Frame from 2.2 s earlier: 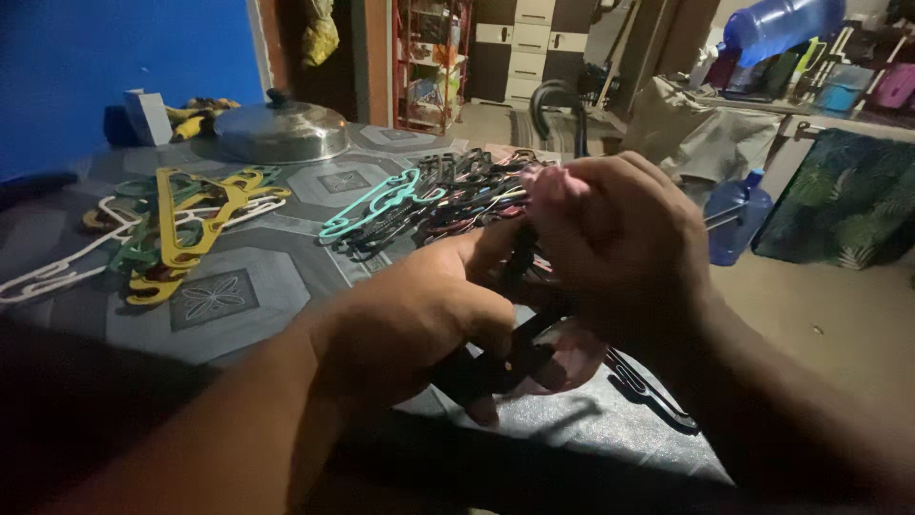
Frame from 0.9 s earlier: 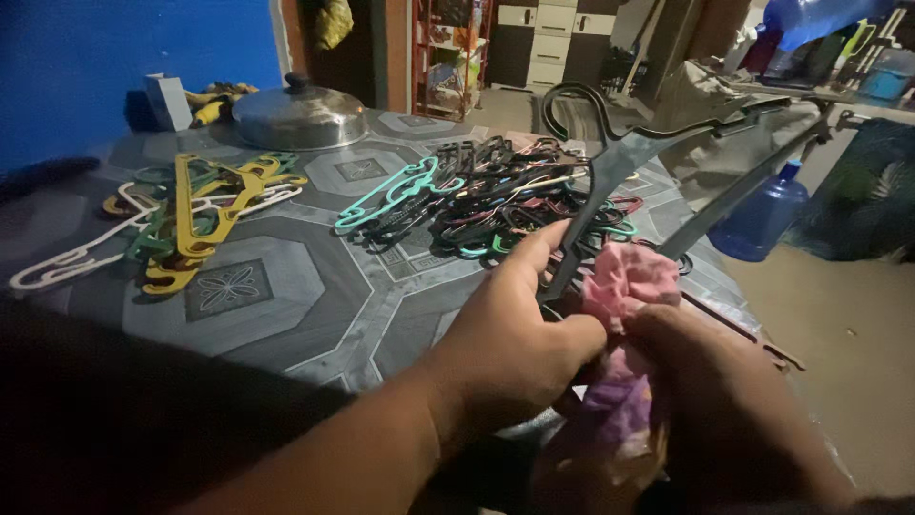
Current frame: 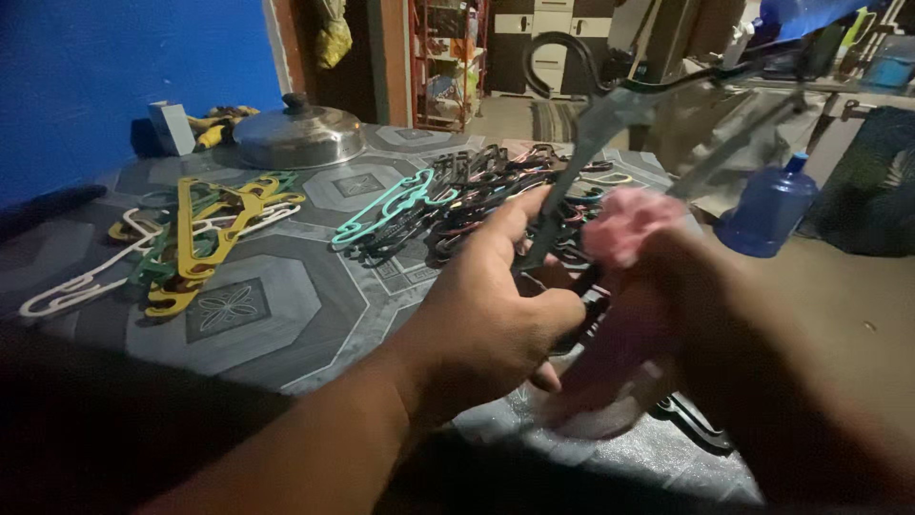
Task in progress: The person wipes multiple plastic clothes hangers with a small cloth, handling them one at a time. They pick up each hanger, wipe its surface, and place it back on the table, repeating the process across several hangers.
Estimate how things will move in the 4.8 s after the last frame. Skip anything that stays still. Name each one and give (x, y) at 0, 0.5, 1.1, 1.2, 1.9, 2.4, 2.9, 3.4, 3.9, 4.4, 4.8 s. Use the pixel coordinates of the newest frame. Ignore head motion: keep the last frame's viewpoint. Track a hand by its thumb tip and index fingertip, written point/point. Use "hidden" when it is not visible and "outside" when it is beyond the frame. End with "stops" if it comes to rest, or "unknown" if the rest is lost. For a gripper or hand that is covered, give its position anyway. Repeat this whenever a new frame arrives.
pink patterned cloth: (622, 293) (711, 215) (548, 220) (566, 184) (632, 125) (608, 141) (548, 149) (528, 240) (575, 169) (672, 135) (603, 230)
black notched plastic hanger: (643, 157) (625, 208) (549, 227) (563, 240) (624, 225) (611, 226) (532, 254) (556, 161) (563, 190) (571, 192) (550, 175)
left hand: (582, 305)/(579, 194) (566, 345)/(519, 217) (519, 229)/(566, 251) (542, 230)/(582, 282) (566, 239)/(584, 213) (548, 251)/(578, 222) (554, 232)/(553, 237) (511, 182)/(555, 205) (532, 191)/(584, 219) (523, 192)/(560, 200) (508, 179)/(553, 184)
right hand: (662, 238)/(649, 225) (748, 163)/(742, 141) (530, 219)/(550, 176) (558, 160)/(562, 142) (620, 91)/(612, 114) (595, 113)/(601, 132) (559, 170)/(543, 175) (514, 248)/(512, 232) (550, 215)/(583, 178) (659, 146)/(643, 157) (622, 223)/(604, 231)

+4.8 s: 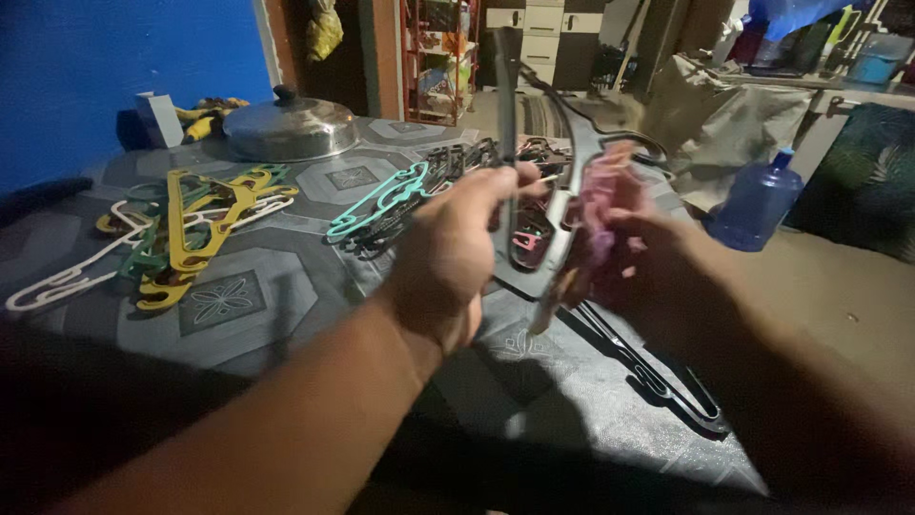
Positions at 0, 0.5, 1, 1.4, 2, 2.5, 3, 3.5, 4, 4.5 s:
pink patterned cloth: (598, 222) (557, 216) (571, 254) (560, 238) (592, 288) (587, 284) (560, 240) (486, 155) (582, 191) (508, 168)
black notched plastic hanger: (546, 164) (557, 156) (675, 108) (616, 107) (605, 121) (609, 132) (574, 161) (559, 191) (576, 140) (560, 167)
left hand: (503, 169)/(549, 174) (549, 211)/(535, 241) (556, 226)/(572, 232) (582, 228)/(599, 233) (582, 244)/(598, 257) (580, 251)/(592, 269) (553, 200)/(573, 228) (475, 101)/(485, 148) (563, 186)/(570, 201) (488, 116)/(514, 139)
right hand: (617, 214)/(599, 223) (572, 218)/(547, 231) (692, 164)/(654, 160) (652, 128)/(618, 140) (623, 154)/(608, 185) (623, 187)/(618, 209) (581, 266)/(577, 241) (609, 235)/(594, 274) (598, 266)/(585, 241) (620, 267)/(609, 259)

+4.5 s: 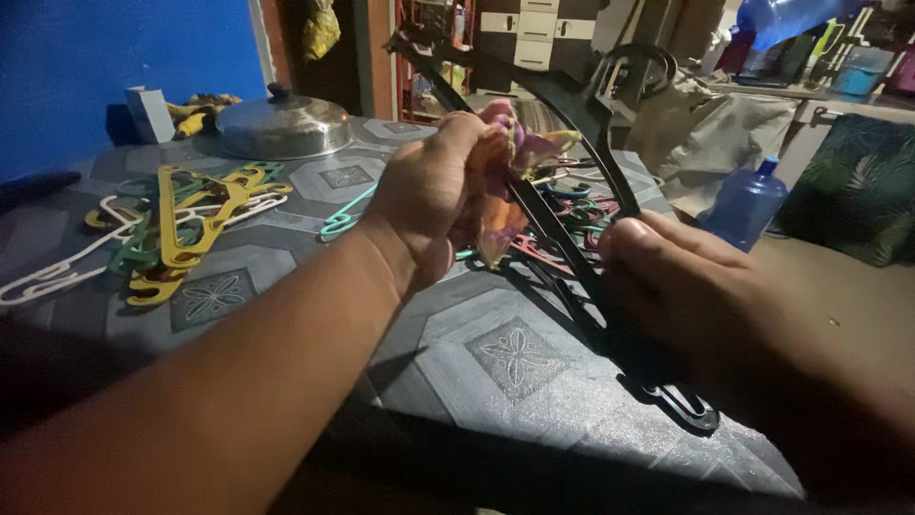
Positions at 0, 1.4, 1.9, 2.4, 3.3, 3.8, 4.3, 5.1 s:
pink patterned cloth: (500, 172) (560, 195) (549, 181) (581, 194) (578, 225) (560, 223) (457, 162) (467, 166)
black notched plastic hanger: (550, 172) (535, 182) (524, 204) (537, 181) (586, 162) (561, 186) (552, 215) (620, 124)
left hand: (481, 121)/(506, 144) (550, 172)/(557, 198) (536, 154)/(543, 185) (574, 175)/(583, 198) (580, 210)/(586, 251) (543, 209)/(556, 233) (441, 135)/(456, 142) (452, 143)/(440, 136)
right hand: (609, 269)/(598, 262) (591, 259)/(571, 255) (584, 267)/(562, 255) (595, 251)/(568, 244) (617, 197)/(603, 191) (603, 226)/(579, 227) (643, 277)/(617, 263) (751, 182)/(726, 173)

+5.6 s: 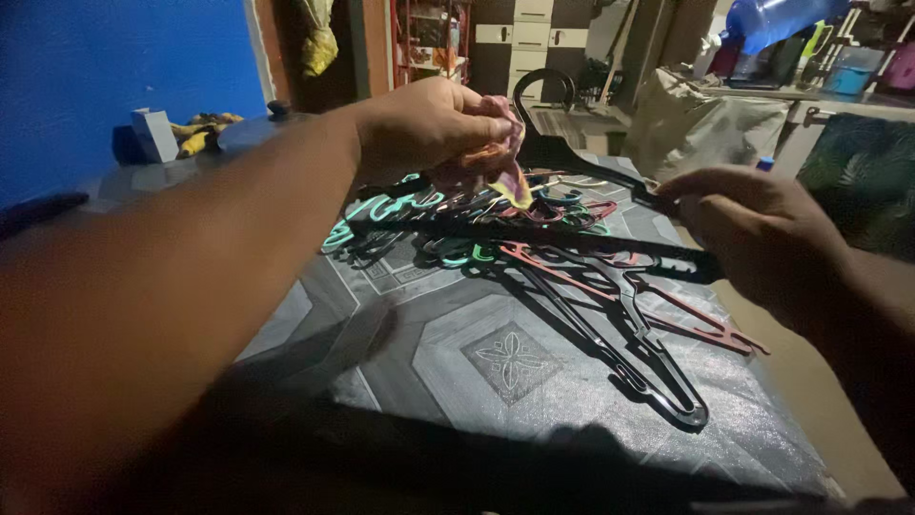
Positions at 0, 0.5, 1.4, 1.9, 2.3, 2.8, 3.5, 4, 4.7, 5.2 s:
pink patterned cloth: (493, 150) (537, 201) (464, 136) (562, 127) (568, 169) (526, 147) (539, 203) (511, 149) (476, 109) (486, 143)
black notched plastic hanger: (543, 193) (575, 229) (637, 200) (596, 213) (579, 234) (562, 262) (550, 297) (569, 249) (623, 188) (554, 277)
left hand: (501, 134)/(509, 150) (546, 180)/(552, 186) (460, 119)/(473, 124) (558, 113)/(571, 130) (577, 124)/(571, 147) (542, 115)/(535, 125) (553, 205)/(548, 199) (517, 122)/(523, 131) (472, 67)/(480, 69) (471, 112)/(480, 119)
right hand: (696, 205)/(661, 207) (593, 194)/(608, 216) (676, 163)/(674, 184) (622, 172)/(634, 209) (604, 178)/(612, 206) (591, 209)/(606, 233) (556, 258)/(563, 262) (597, 211)/(610, 232) (670, 151)/(654, 177) (582, 245)/(589, 243)

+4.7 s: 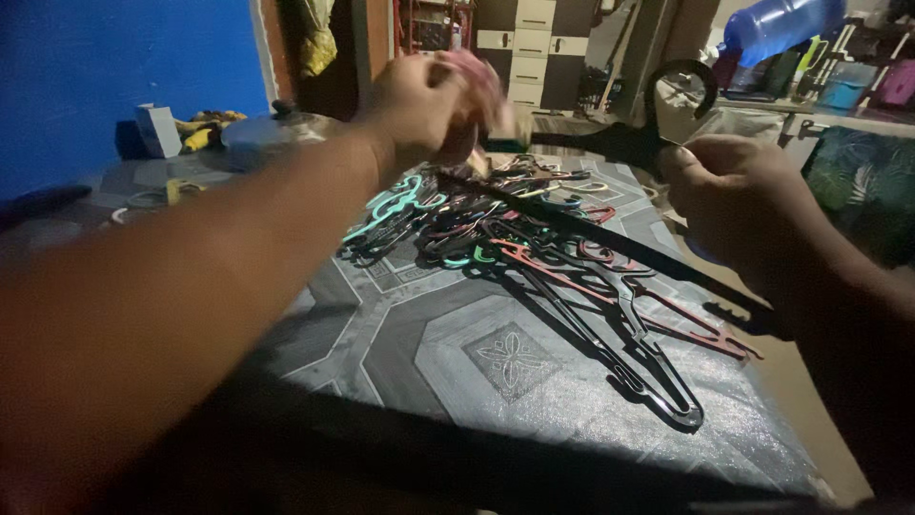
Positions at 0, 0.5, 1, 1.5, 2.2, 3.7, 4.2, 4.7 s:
pink patterned cloth: (479, 112) (488, 146) (551, 236) (219, 185) (244, 185) (519, 212) (484, 186) (545, 232)
black notched plastic hanger: (622, 193) (553, 279) (574, 200) (201, 197) (208, 236) stops
black rounded plastic hanger: (612, 329) (612, 329) (612, 329) (612, 329) (603, 295) (564, 214) (551, 244) (585, 187)
left hand: (477, 70)/(484, 72) (475, 115)/(483, 121) (558, 200)/(565, 225) (220, 157)/(238, 184) (215, 162)/(181, 157) (505, 197)/(535, 219) (474, 183)/(495, 205) (546, 227)/(536, 251)
right hand: (669, 158)/(652, 183) (581, 248)/(588, 246) (599, 235)/(596, 203) (622, 307)/(631, 299) (619, 293)/(635, 307) (567, 216)/(559, 226) (565, 244)/(567, 269) (576, 262)/(583, 250)

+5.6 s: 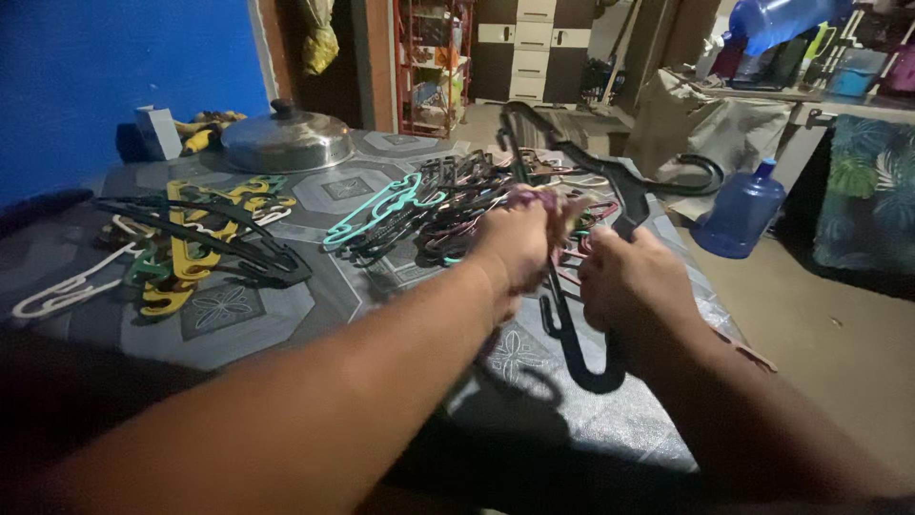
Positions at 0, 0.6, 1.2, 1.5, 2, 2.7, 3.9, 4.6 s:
pink patterned cloth: (546, 212) (532, 197) (562, 216) (551, 190) (526, 157) (552, 189) (562, 223) (474, 197)
black rounded plastic hanger: (586, 229) (575, 233) (590, 186) (587, 197) (582, 228) (583, 179) (584, 198) (614, 206)
left hand: (541, 204)/(548, 225) (536, 175)/(553, 184) (552, 211)/(546, 236) (544, 180)/(547, 197) (517, 151)/(544, 171) (535, 178)/(546, 198) (542, 210)/(552, 229) (465, 179)/(471, 184)
right hand: (582, 266)/(585, 245) (573, 260)/(582, 263) (585, 240)/(593, 223) (581, 259)/(588, 246) (606, 234)/(592, 251) (592, 217)/(599, 218) (587, 233)/(598, 229) (665, 217)/(644, 241)

